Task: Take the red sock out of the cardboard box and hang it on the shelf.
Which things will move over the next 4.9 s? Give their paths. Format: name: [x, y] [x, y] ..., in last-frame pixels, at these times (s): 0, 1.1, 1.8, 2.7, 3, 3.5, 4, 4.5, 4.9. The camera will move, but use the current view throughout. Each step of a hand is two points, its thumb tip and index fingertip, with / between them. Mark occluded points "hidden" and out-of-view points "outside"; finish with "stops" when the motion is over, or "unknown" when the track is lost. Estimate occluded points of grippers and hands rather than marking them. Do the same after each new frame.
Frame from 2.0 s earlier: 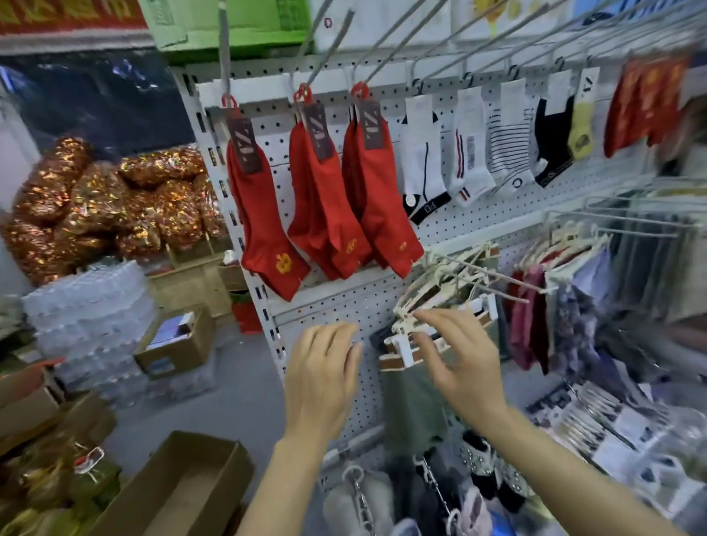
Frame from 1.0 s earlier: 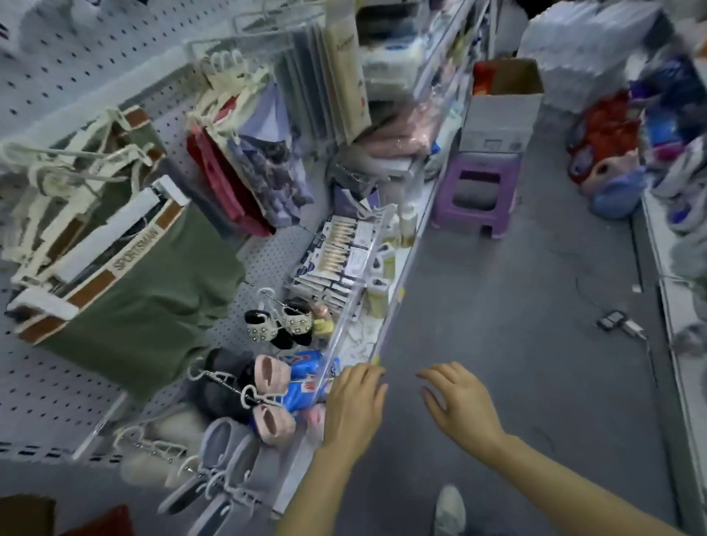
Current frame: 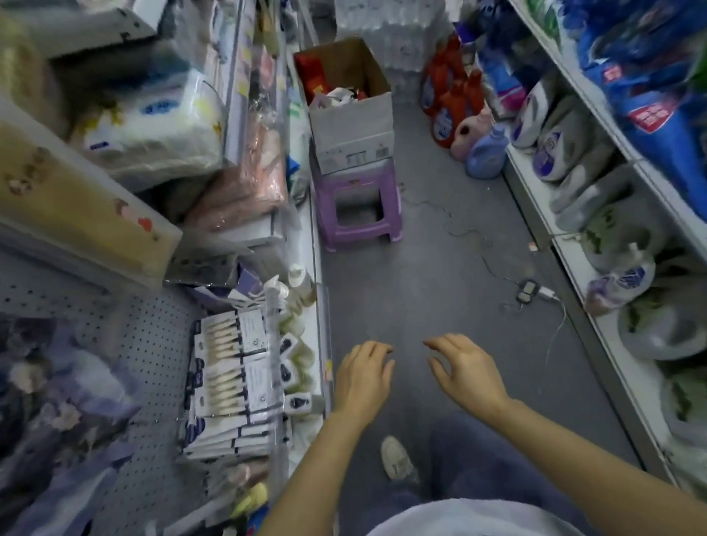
red socks with gray tag and gold crest emblem: hidden hidden hidden [342, 147] [337, 116] [335, 87] [356, 83] [357, 80] [355, 67]
red socks with red tag and round orange sticker: hidden hidden hidden hidden hidden hidden hidden [337, 147] [325, 102]
red socks with red tag and gold lettering: hidden [366, 113] [366, 113] [360, 95] [360, 97] [351, 71] [351, 64] hidden hidden
left hand: [389, 365]/[388, 354] [338, 95]/[339, 93] [327, 127]/[328, 133] [338, 143]/[335, 148] [333, 115]/[328, 118] [342, 85]/[333, 87] [353, 90]/[359, 80] [341, 129]/[344, 131] [331, 86]/[324, 87]
right hand: [433, 362]/[430, 347] [396, 113]/[392, 105] [363, 81]/[359, 79] [355, 104]/[362, 97] [360, 103]/[366, 98] [353, 72]/[356, 63] [341, 76]/[341, 89] [353, 71]/[350, 76] [352, 58]/[347, 61]

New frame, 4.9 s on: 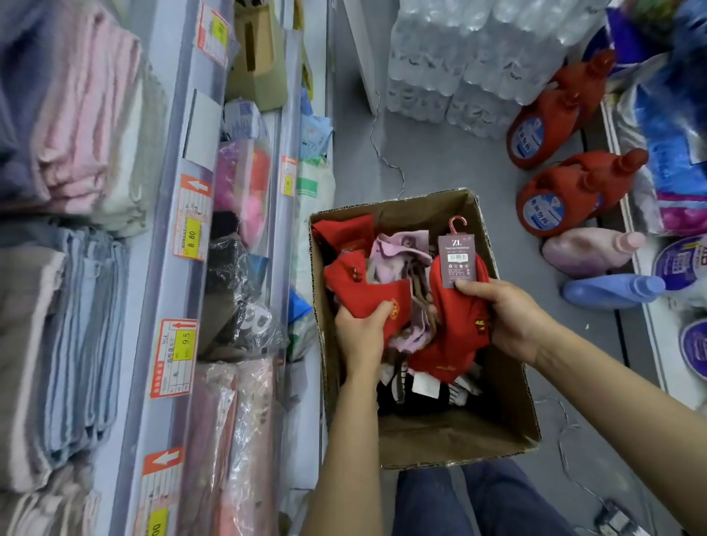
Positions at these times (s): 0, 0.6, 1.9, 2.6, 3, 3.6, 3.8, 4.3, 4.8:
red socks with gray tag and gold crest emblem: [457, 315] [500, 322] [494, 316] [473, 275] [414, 309] hidden hidden hidden hidden
red socks with gray tag and gold diamond emblem: hidden hidden [437, 345] [374, 299] [211, 439] hidden hidden hidden hidden
red socks with red tag and round orange sticker: [370, 296] [401, 352] [393, 351] [393, 351] [393, 351] [393, 351] [393, 351] [393, 351] hidden
left hand: [390, 302]/[373, 292] [424, 379]/[429, 364] [429, 333]/[421, 326] [353, 287]/[352, 275] [115, 451]/[113, 422] unknown
right hand: [454, 286]/[440, 279] [504, 294]/[489, 285] [494, 295]/[483, 284] [468, 249]/[448, 243] [406, 243]/[346, 233] unknown

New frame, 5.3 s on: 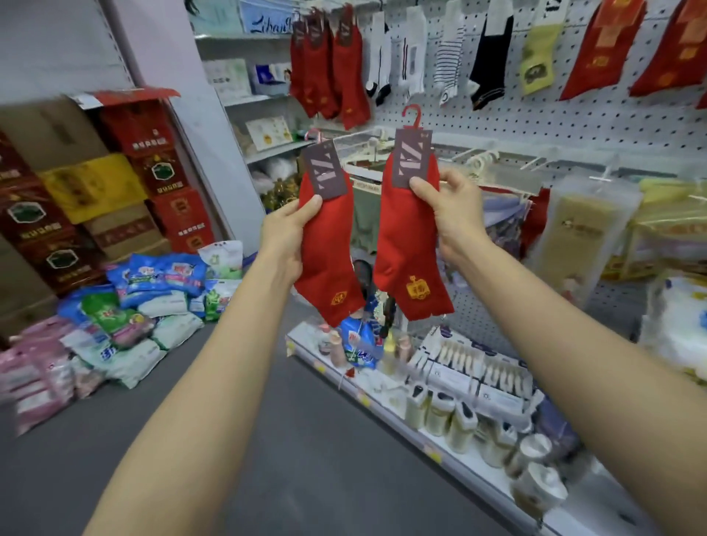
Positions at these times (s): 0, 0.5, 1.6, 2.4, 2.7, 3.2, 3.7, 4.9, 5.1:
red socks with gray tag and gold crest emblem: [408, 232] [338, 197] [266, 148] [289, 71] [291, 70] [294, 69] [271, 68] stops
red socks with gray tag and gold diamond emblem: [328, 241] [283, 213] [243, 162] [261, 119] [266, 115] [279, 114] [283, 96] [309, 68] [313, 68]
left hand: [323, 201]/[326, 197] [274, 176]/[276, 176] [233, 129]/[236, 131] [253, 94]/[258, 92] [258, 90]/[263, 90] [272, 89]/[278, 89] [280, 74]/[286, 72] [287, 25]/[293, 2] [286, 25]/[292, 2]
right hand: [410, 186]/[419, 177] [331, 167]/[339, 153] [261, 123]/[270, 113] [287, 44]/[297, 29] [290, 43]/[300, 27] [292, 47]/[300, 32] [279, 70]/[285, 60] [307, 33]/[312, 17] [314, 36]/[319, 19]

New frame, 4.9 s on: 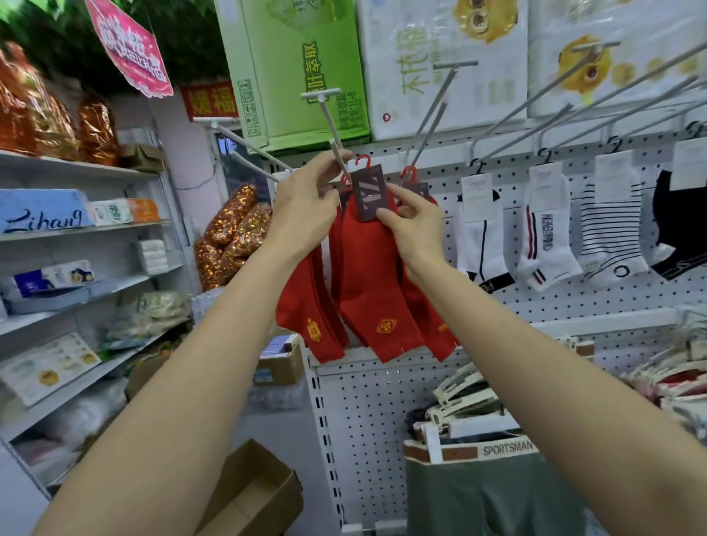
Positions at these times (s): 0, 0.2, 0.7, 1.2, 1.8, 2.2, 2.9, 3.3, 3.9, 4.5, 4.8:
red socks with gray tag and gold diamond emblem: [371, 271] [365, 269] [362, 280] [362, 277] [356, 268] [356, 268] [356, 268] hidden hidden hidden hidden
left hand: [327, 198]/[352, 156] [325, 198]/[352, 156] [344, 191]/[353, 156] [347, 162]/[350, 151] [378, 300]/[372, 281] [410, 499]/[410, 467] outside unknown
right hand: [374, 210]/[379, 183] [375, 213]/[380, 186] [365, 227]/[371, 203] [376, 232]/[380, 209] [445, 308]/[453, 284] [489, 511]/[501, 475] outside unknown

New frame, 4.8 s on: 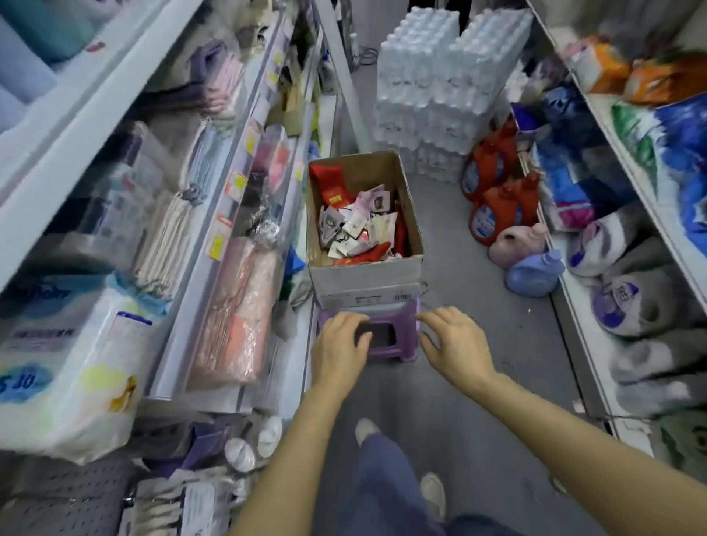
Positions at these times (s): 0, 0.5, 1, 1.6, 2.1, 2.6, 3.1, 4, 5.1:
red socks with red tag and round orange sticker: [365, 256] [365, 256] [362, 262] [343, 241] [349, 237] [349, 232] [340, 220] [218, 300] hidden
red socks with red tag and gold lettering: [400, 234] [400, 234] [400, 234] [393, 226] [379, 229] [381, 230] [378, 220] [288, 256] hidden
left hand: [365, 334]/[364, 319] [339, 225]/[345, 224] [360, 260]/[354, 265] [347, 231]/[349, 242] [348, 223]/[347, 229] [347, 230]/[341, 222] [339, 216]/[318, 205] [212, 293]/[151, 285] unknown
right hand: [423, 337]/[421, 323] [387, 232]/[384, 227] [384, 244]/[380, 235] [387, 227]/[396, 233] [369, 228]/[380, 238] [386, 221]/[387, 222] [377, 195]/[381, 184] [272, 226]/[259, 186] unknown

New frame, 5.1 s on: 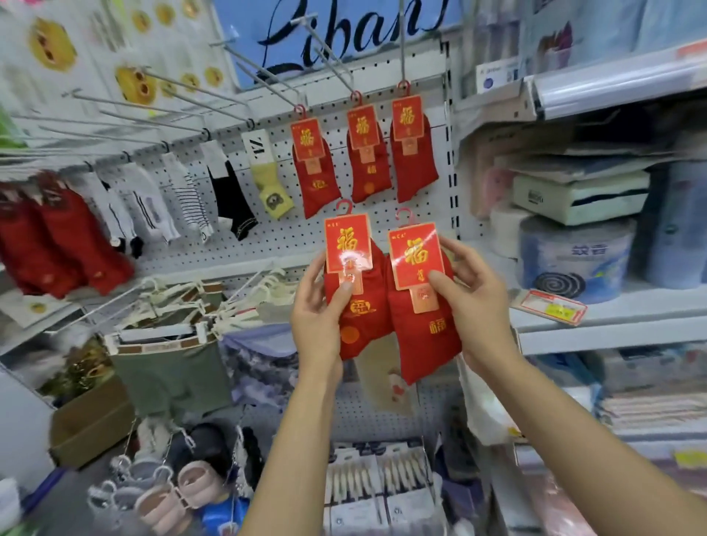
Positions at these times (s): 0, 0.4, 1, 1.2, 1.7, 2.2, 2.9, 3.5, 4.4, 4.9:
red socks with red tag and round orange sticker: [357, 290] [310, 207] [310, 149] [313, 146] [307, 159] [304, 166] stops
red socks with red tag and gold lettering: [423, 304] [368, 242] [357, 212] [368, 203] [368, 198] [386, 189] [368, 153] [367, 159] stops
left hand: [354, 283]/[327, 254] [315, 199]/[293, 174] [314, 143]/[296, 125] [316, 145]/[296, 123] [308, 160]/[288, 140] [317, 136]/[309, 115] [328, 96]/[342, 62] [338, 76]/[340, 60] [344, 216]/[339, 197] [341, 335]/[341, 316]
right hand: [431, 272]/[438, 236] [375, 212]/[382, 184] [364, 185]/[373, 161] [375, 178]/[383, 153] [375, 170]/[382, 146] [392, 164]/[397, 139] [371, 125]/[379, 101] [373, 137]/[377, 111] [384, 208]/[388, 190] [396, 333]/[401, 316]

